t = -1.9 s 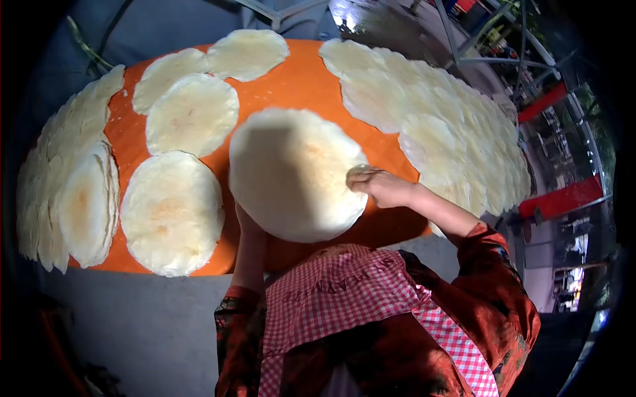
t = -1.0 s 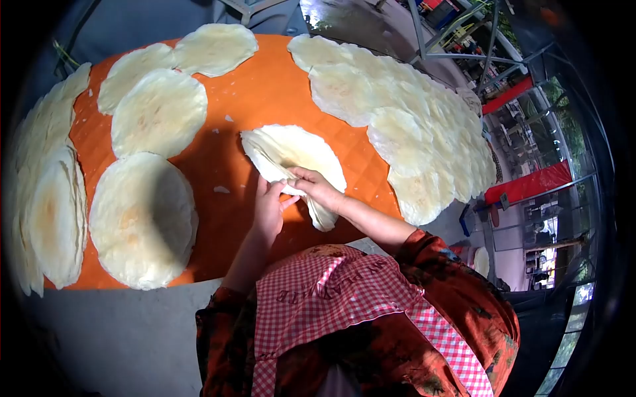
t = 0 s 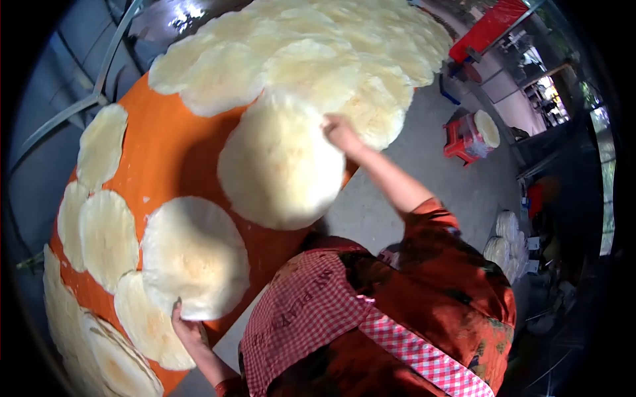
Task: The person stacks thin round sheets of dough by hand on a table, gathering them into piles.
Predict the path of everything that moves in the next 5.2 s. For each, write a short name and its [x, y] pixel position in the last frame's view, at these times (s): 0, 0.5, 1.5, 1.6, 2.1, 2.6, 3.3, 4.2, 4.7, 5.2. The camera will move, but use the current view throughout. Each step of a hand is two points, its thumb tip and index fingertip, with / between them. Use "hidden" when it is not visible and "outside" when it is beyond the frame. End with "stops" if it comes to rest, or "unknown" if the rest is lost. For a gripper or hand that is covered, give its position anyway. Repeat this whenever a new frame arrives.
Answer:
thin round dough sheet: [281, 161] [313, 166] [313, 166] [313, 166] [313, 166] [313, 166] [313, 166] hidden hidden hidden
thin round dough sheet: [195, 258] [195, 248] [254, 116] stops
thin round dough sheet: [151, 320] [151, 320] [151, 320] [155, 323] [99, 333] [138, 325] [145, 312] [221, 213] [243, 236] [243, 236]
thin round dough sheet: hidden hidden hidden hidden hidden hidden hidden [166, 309] [153, 308] [157, 298]
left hand: [177, 303]/[179, 296] [174, 298]/[172, 288] [205, 339]/[206, 333] [202, 344]/[203, 338] [152, 372]/[151, 360] [133, 344]/[131, 326] [155, 343]/[152, 326] [153, 370]/[150, 355] [145, 358]/[146, 346] [159, 356]/[152, 351]
right hand: [323, 127]/[318, 124] [215, 298]/[192, 271] [163, 279]/[163, 272] [155, 285]/[155, 275] [84, 315]/[81, 310] [178, 348]/[158, 338] [162, 338]/[153, 331] [255, 187]/[262, 188] [156, 364]/[146, 349] [135, 336]/[130, 333]

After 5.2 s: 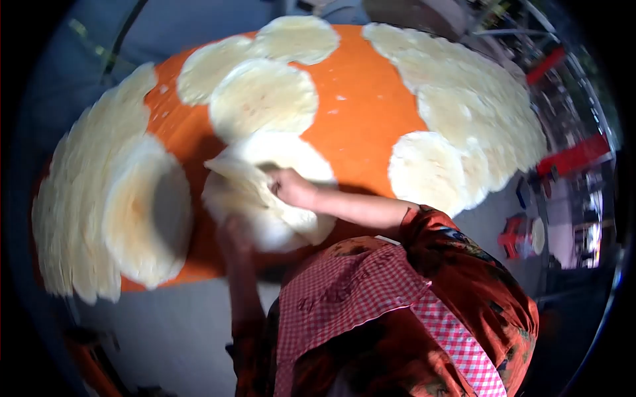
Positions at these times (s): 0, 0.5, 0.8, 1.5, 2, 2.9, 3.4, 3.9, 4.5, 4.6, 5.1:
thin round dough sheet: [278, 179] [332, 150] [393, 98] [401, 108] stops
thin round dough sheet: hidden [232, 212] [256, 200] [313, 77] [382, 70] [381, 68] [381, 68] [381, 68] [381, 68] hidden hidden
thin round dough sheet: [297, 40] [297, 40] [297, 40] [297, 40] [297, 40] [262, 138] [258, 152] [257, 164] [334, 82] [357, 60] [409, 51]
thin round dough sheet: hidden hidden hidden hidden hidden hidden hidden hidden [253, 198] [254, 199] [286, 157]
left hand: [239, 229]/[234, 219] [203, 243]/[199, 239] [211, 224]/[206, 221] [273, 130]/[273, 130] [277, 168]/[273, 166] [221, 169]/[236, 148] [221, 188]/[244, 166] [239, 213]/[236, 205] [232, 250]/[226, 236] [235, 252]/[226, 237] [262, 185]/[250, 170]
right hand: [274, 180]/[265, 174] [383, 117]/[377, 114] [443, 92]/[444, 90] [380, 39]/[375, 38] [354, 55]/[356, 55] [268, 181]/[256, 167] [271, 193]/[262, 181] [287, 125]/[286, 125] [356, 46]/[351, 43] [381, 31]/[380, 31] [313, 164]/[301, 138]

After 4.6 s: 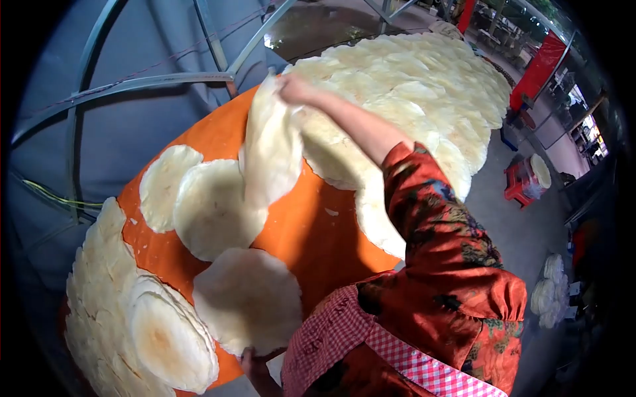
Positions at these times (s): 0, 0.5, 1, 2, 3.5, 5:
thin round dough sheet: [271, 142] [312, 107] hidden hidden hidden hidden
thin round dough sheet: [247, 302] [246, 281] [223, 129] [255, 108] stops
thin round dough sheet: [219, 210] [219, 210] [219, 210] [151, 264] [220, 274] [327, 202]
left hand: [251, 351]/[240, 340] [240, 305]/[226, 295] [240, 300]/[235, 297] [201, 313]/[203, 295] [233, 308]/[229, 302] [224, 338]/[224, 333]
right hand: [281, 93]/[281, 93] [268, 280]/[249, 261] [252, 87]/[251, 86] [180, 269]/[169, 266] [236, 310]/[231, 304] [371, 186]/[370, 187]

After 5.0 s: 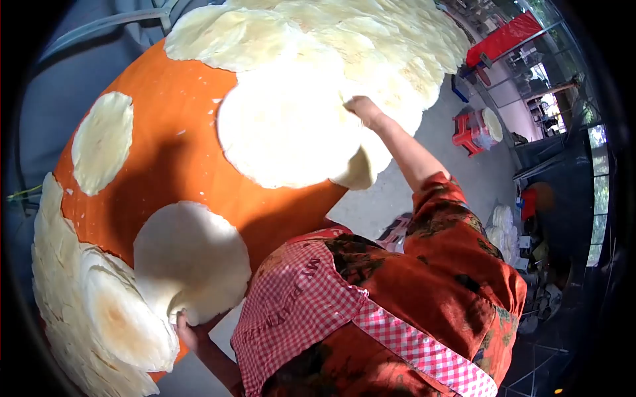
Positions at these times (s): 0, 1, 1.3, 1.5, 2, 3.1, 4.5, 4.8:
thin round dough sheet: [288, 124] [304, 172] stops
thin round dough sheet: [192, 263] [165, 261] [166, 142] [232, 100] [226, 108] stops
thin round dough sheet: [102, 142] [102, 142] [102, 142] [102, 142] [97, 143] [145, 245] [154, 235] [151, 222]
left hand: [183, 313]/[182, 306] [161, 298]/[152, 285] [143, 287]/[144, 285] [155, 269]/[154, 271] [158, 252]/[155, 255] [121, 283]/[130, 259] [140, 272]/[140, 258] [136, 277]/[142, 267]
right hand: [343, 104]/[341, 105] [183, 272]/[166, 266] [214, 80]/[210, 85] [285, 76]/[285, 67] [111, 129]/[115, 127] [147, 287]/[136, 269] [140, 267]/[140, 261] [144, 221]/[141, 214]

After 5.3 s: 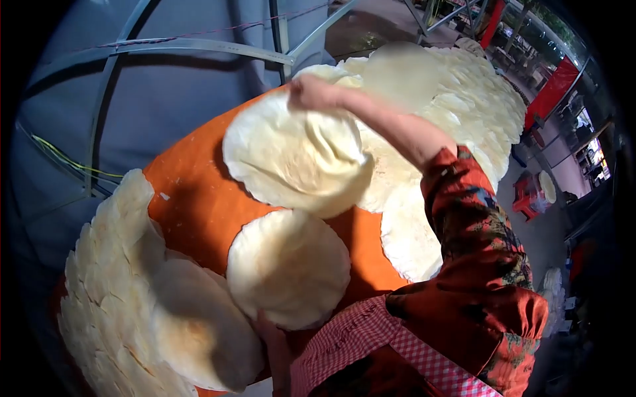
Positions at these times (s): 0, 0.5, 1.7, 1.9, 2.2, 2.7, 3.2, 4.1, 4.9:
thin round dough sheet: [295, 154] [265, 126] stops
thin round dough sheet: [288, 269] [290, 272] [290, 255] [288, 253] [289, 250] [346, 203] [328, 129] [321, 136] [321, 136]
left hand: [260, 308]/[255, 303] [266, 321]/[265, 312] [255, 306]/[265, 291] [245, 296]/[259, 284] [271, 295]/[268, 285] [268, 307]/[261, 302] [260, 314]/[267, 303] [270, 297]/[271, 289] [271, 293]/[274, 284]
right hand: [294, 103]/[295, 102] [293, 173]/[291, 169] [279, 295]/[272, 287] [280, 295]/[272, 289] [273, 309]/[274, 285] [371, 184]/[365, 178] [361, 99]/[362, 94] [276, 292]/[273, 291] [282, 290]/[278, 282]

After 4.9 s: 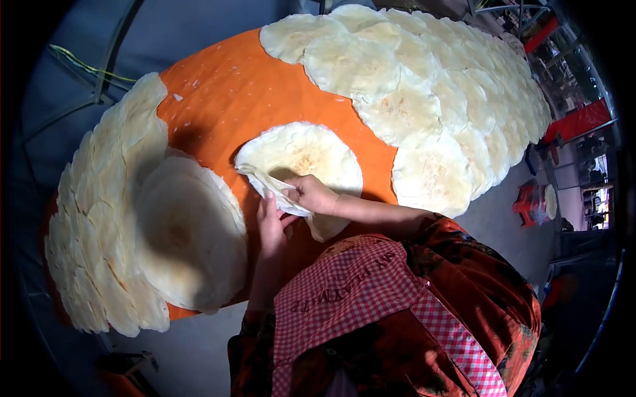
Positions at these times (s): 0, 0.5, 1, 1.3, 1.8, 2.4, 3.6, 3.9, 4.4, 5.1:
thin round dough sheet: [300, 171] [321, 132] [353, 93] [252, 23] [244, 60] stops
thin round dough sheet: hidden [271, 174] [298, 182] [298, 183] [297, 177] [289, 96] [305, 96] stops
left hand: [272, 194]/[276, 188] [260, 209]/[260, 206] [260, 214]/[260, 209] [263, 217]/[260, 212] [265, 211]/[266, 206] [274, 203]/[277, 198] [294, 222]/[291, 218] [298, 224]/[296, 223] [295, 229]/[293, 225] [294, 233]/[292, 231]
right hand: [284, 193]/[281, 186] [366, 127]/[364, 128] [358, 56]/[355, 53] outside [284, 184]/[276, 169] [353, 55]/[345, 49] [461, 177]/[471, 174] [454, 210]/[450, 211] [465, 207]/[464, 206] [401, 158]/[405, 154]

